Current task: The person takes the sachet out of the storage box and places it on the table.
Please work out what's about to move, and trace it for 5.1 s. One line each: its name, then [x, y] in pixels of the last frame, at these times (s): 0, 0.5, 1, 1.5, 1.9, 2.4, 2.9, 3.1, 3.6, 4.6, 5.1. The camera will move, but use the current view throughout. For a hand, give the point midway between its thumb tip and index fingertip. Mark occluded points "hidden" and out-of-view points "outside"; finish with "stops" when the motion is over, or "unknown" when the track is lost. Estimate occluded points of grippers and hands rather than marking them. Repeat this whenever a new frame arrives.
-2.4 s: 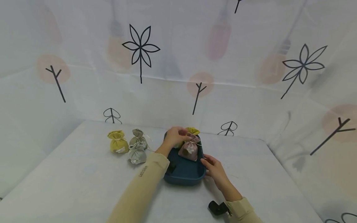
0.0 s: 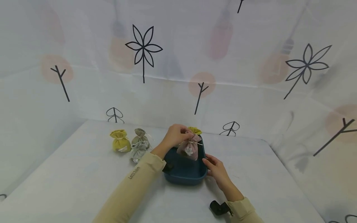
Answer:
pink sachet: [189, 149] [189, 149] [181, 152] [175, 154] [169, 154] [158, 157] [146, 159] [142, 161] [129, 164] [114, 158] [117, 155]
left hand: [198, 135] [198, 135] [190, 137] [183, 140] [175, 139] [161, 142] [149, 145] [144, 147] [131, 149] [114, 143] [118, 140]

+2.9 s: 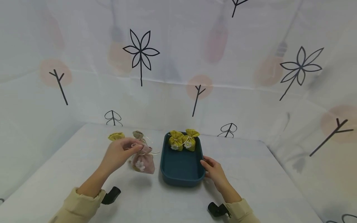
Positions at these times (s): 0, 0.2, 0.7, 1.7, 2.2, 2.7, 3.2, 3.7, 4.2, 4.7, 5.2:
pink sachet: [143, 160] [139, 162] [126, 165] [112, 160] [115, 157] stops
left hand: [146, 147] [142, 148] [128, 151] [112, 146] [116, 143] [117, 143] [111, 142] [115, 141] [130, 143] [147, 141] [157, 138]

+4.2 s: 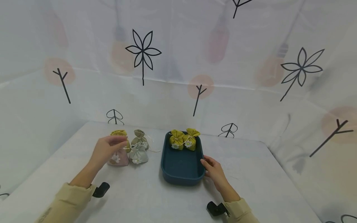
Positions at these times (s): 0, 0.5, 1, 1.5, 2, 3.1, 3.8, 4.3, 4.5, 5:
left hand: [131, 141] [148, 140] [157, 136] [165, 133] [175, 131] [195, 127] [196, 130] stops

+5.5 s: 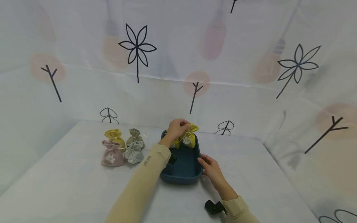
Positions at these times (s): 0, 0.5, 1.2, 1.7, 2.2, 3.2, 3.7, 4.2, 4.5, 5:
yellow sachet with white flower: [190, 137] [193, 135] [195, 139] [187, 147] [175, 150] [140, 156] [132, 162] [127, 167] [128, 169] [127, 174]
left hand: [195, 125] [199, 122] [202, 124] [194, 130] [180, 132] [144, 137] [134, 147] [129, 151] stops

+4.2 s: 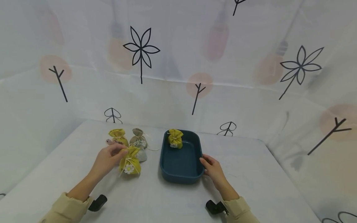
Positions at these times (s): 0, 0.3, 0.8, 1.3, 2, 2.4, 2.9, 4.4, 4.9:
left hand: [132, 150] [133, 152] [134, 150] [142, 145] [160, 143] [167, 141] [173, 139] [183, 125] [184, 128]

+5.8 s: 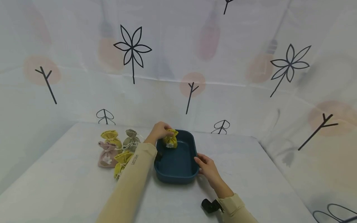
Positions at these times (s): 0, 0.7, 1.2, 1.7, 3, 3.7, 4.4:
yellow sachet with white flower: [170, 139] [171, 140] [173, 139] [172, 141] [133, 170] [101, 179] [103, 168]
left hand: [177, 133] [179, 131] [181, 130] [180, 130] [139, 158] [102, 169] [105, 158]

